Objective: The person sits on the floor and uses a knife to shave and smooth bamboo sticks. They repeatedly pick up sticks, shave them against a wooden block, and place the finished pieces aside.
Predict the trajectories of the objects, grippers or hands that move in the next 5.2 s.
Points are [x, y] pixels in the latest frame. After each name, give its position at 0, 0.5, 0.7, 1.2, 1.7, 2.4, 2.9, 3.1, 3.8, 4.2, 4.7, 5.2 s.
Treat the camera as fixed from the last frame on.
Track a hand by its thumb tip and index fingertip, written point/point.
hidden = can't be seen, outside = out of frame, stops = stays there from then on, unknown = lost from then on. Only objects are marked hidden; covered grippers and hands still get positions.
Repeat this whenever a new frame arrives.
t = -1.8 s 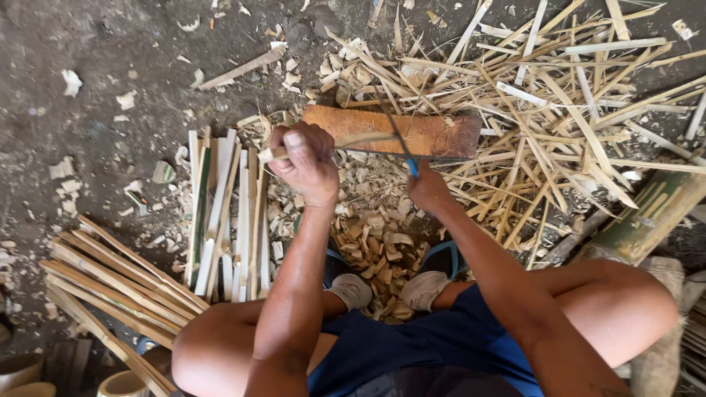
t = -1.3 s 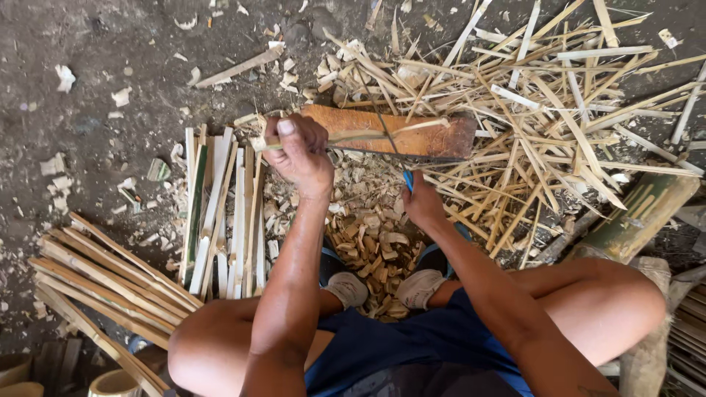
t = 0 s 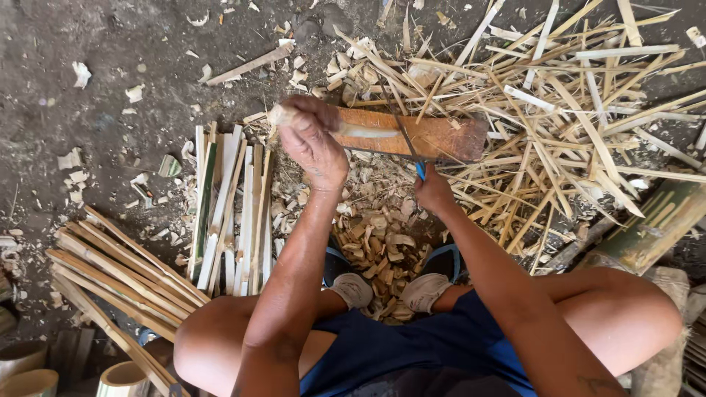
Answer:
blue-handled knife: [405, 135] [373, 134] [372, 105] [394, 125] [341, 148] [284, 237] [272, 195] [305, 158] [413, 108] [420, 96] [348, 95] [384, 125]
pale bamboo stick: [346, 129] [348, 111] [345, 105] [341, 83] hidden hidden hidden hidden hidden hidden hidden hidden
thick bamboo stick: hidden hidden hidden hidden hidden [261, 251] [272, 215] [244, 124] [353, 66] [352, 99] [350, 112] [361, 117]
left hand: [303, 115]/[310, 105] [318, 84]/[317, 80] [307, 67]/[305, 62] [313, 57]/[310, 42] [275, 81]/[270, 80] [286, 269]/[278, 263] [287, 242]/[275, 234] [269, 192]/[259, 181] [334, 1]/outside [317, 72]/[326, 67] [316, 133]/[321, 112] [314, 144]/[320, 134]
right hand: [414, 177]/[422, 166] [386, 171]/[393, 162] [390, 167]/[397, 162] [403, 175]/[412, 162] [370, 182]/[375, 178] [327, 248]/[331, 240] [324, 218]/[326, 208] [349, 198]/[355, 193] [427, 181]/[434, 162] [437, 182]/[442, 157] [388, 172]/[395, 151] [395, 178]/[400, 162]

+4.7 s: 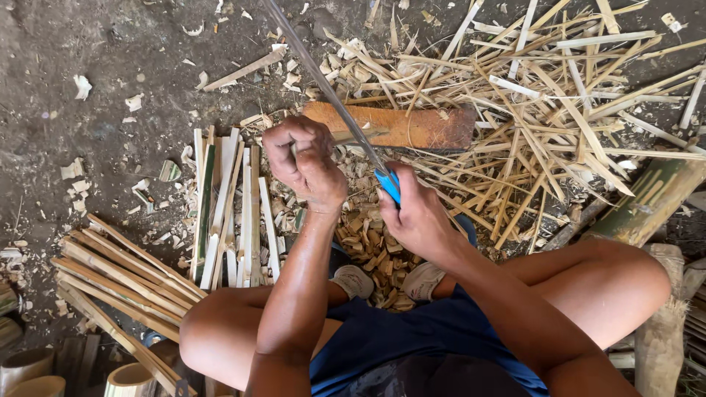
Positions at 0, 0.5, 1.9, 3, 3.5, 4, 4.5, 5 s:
blue-handled knife: [343, 112] [383, 139] [406, 143] [365, 100] [355, 145] [377, 135] [361, 138] [340, 125]
thick bamboo stick: [340, 136] [350, 141] [333, 139] [346, 126] [331, 136] [319, 134] [319, 137] [328, 133]
left hand: [305, 158]/[312, 135] [302, 169]/[310, 158] [283, 152]/[292, 151] [334, 112]/[329, 106] [301, 128]/[298, 118] [270, 128]/[272, 120] [280, 124]/[281, 118] [302, 121]/[297, 117]
right hand: [385, 188]/[391, 167] [394, 192]/[399, 176] [418, 179]/[427, 165] [400, 177]/[400, 163] [387, 174]/[390, 158] [388, 170]/[397, 158] [394, 169]/[397, 161] [392, 181]/[397, 170]

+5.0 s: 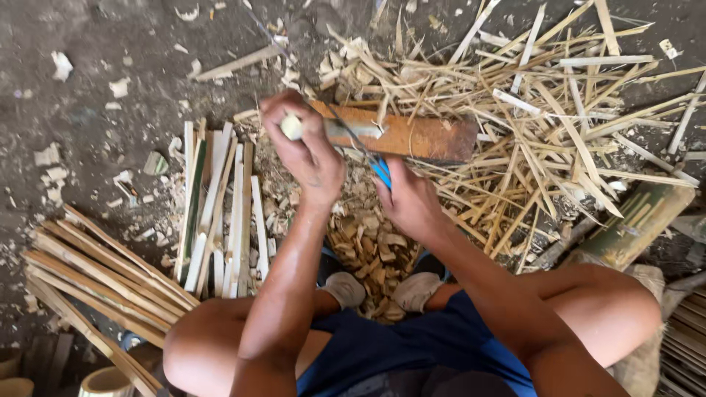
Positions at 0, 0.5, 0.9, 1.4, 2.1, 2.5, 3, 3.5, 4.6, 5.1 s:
blue-handled knife: [340, 121] [405, 148] [392, 109] [385, 104] [397, 139] [399, 138] [396, 144] [408, 81] [398, 153] [415, 161]
thick bamboo stick: [335, 129] [333, 114] hidden hidden hidden hidden hidden hidden [393, 199] [357, 80]
left hand: [309, 115]/[304, 111] [295, 99]/[310, 90] [364, 68]/[346, 36] [341, 55]/[314, 24] [366, 30]/outside [403, 38]/outside [376, 38]/[350, 0] [387, 56]/[379, 21] [362, 152]/[370, 162] [369, 109]/[376, 81]
right hand: [390, 179]/[396, 169] [412, 193]/[419, 190] [416, 161]/[417, 149] [414, 170]/[422, 160] [404, 164]/[412, 159] [390, 164]/[395, 167] [398, 157]/[406, 152] [413, 156]/[419, 140] [411, 197]/[420, 189] [413, 202]/[418, 201]

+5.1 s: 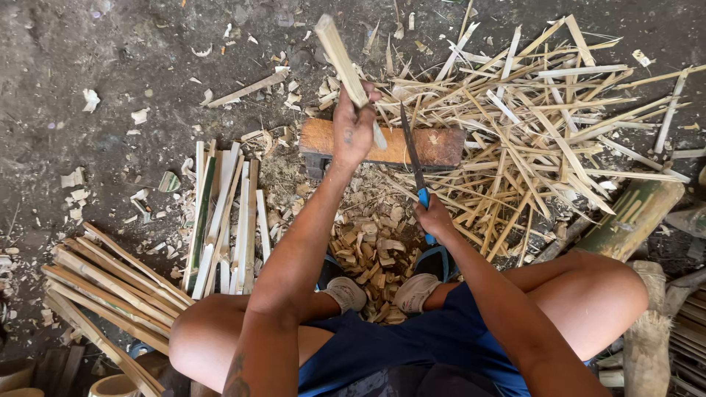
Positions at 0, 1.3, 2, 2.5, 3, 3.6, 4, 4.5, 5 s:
blue-handled knife: [415, 165] [377, 159] [354, 128] [380, 128] [370, 150] [395, 150] [404, 161] [352, 122] [351, 112]
thick bamboo stick: [354, 88] [327, 144] [330, 137] [331, 139] [328, 135] [339, 134] [331, 123] stops
left hand: [366, 114]/[371, 88] [255, 151]/[281, 157] [297, 134]/[289, 125] [295, 130]/[288, 125] [293, 124]/[287, 120] [306, 115]/[299, 110] [282, 118]/[282, 83] [297, 112]/[309, 104] [286, 102]/[299, 95]
right hand: [414, 205]/[419, 204] [387, 188]/[393, 177] [377, 177]/[382, 161] [392, 181]/[400, 169] [392, 178]/[396, 170] [403, 187]/[412, 177] [414, 208]/[427, 194] [382, 180]/[379, 157] [381, 181]/[385, 168]

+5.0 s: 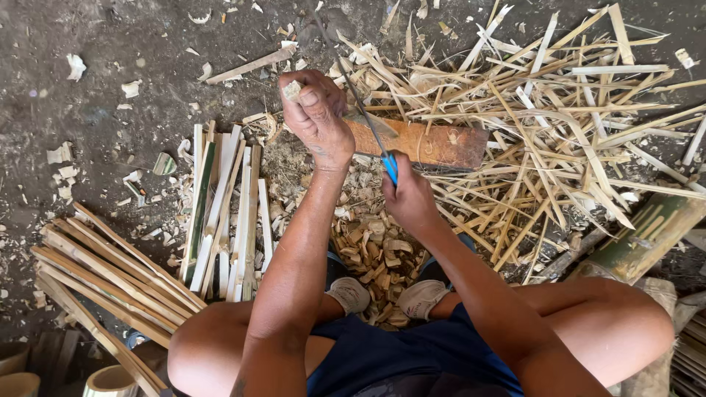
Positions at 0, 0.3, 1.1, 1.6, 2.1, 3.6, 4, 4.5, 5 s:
blue-handled knife: [362, 108] [391, 129] [369, 108] [381, 124] [399, 148] [297, 207] [330, 147] [394, 129] [388, 141]
thick bamboo stick: [351, 117] [350, 117] [345, 102] [347, 106] [345, 95] hidden hidden hidden hidden
green-backed bamboo stick: hidden hidden hidden hidden hidden [275, 224] [248, 126] [279, 120] [332, 109]
left hand: [306, 96]/[317, 89] [302, 92]/[314, 90] [314, 51]/[321, 63] [304, 51]/[312, 59] [311, 48]/[312, 23] [290, 257]/[281, 249] [266, 179]/[257, 171] unknown
right hand: [390, 179]/[394, 166] [400, 175]/[407, 171] [387, 172]/[393, 165] [398, 187]/[405, 175] [413, 187]/[419, 185] [342, 233]/[346, 230] [365, 200]/[371, 196] [405, 186]/[409, 186] [400, 193]/[407, 186]

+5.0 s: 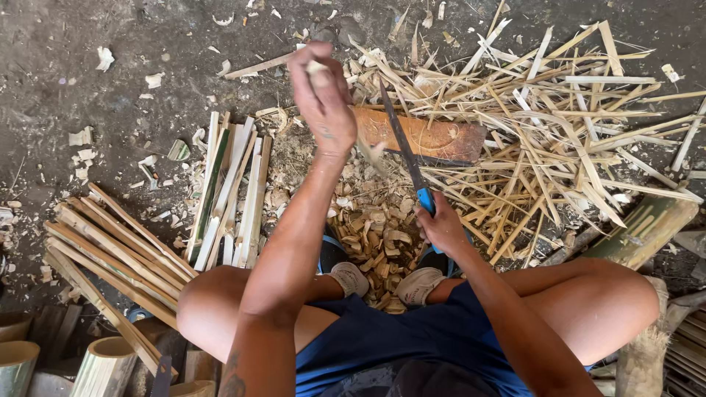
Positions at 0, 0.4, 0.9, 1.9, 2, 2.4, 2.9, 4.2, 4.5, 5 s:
blue-handled knife: [407, 154] [417, 135] [370, 92] [401, 118] [390, 143] [420, 133] [417, 148] [389, 111] [397, 116] [365, 97]
green-backed bamboo stick: [353, 127] [359, 105] [370, 115] [368, 118] [366, 124] [372, 113] [369, 119] [374, 108] [368, 106] [360, 104]
left hand: [323, 76]/[328, 56] [335, 73]/[330, 58] [349, 101]/[349, 92] [323, 110]/[335, 107] [323, 108]/[334, 106] [334, 104]/[341, 103] [328, 101]/[339, 102] [350, 98]/[346, 85] [332, 106]/[334, 92] [317, 105]/[314, 86]
right hand: [417, 209]/[424, 201] [428, 192]/[435, 178] [413, 176]/[412, 161] [410, 170]/[417, 160] [406, 171]/[412, 159] [425, 176]/[434, 166] [428, 187]/[438, 179] [411, 163]/[415, 152] [410, 167]/[414, 160] [411, 165]/[419, 150]

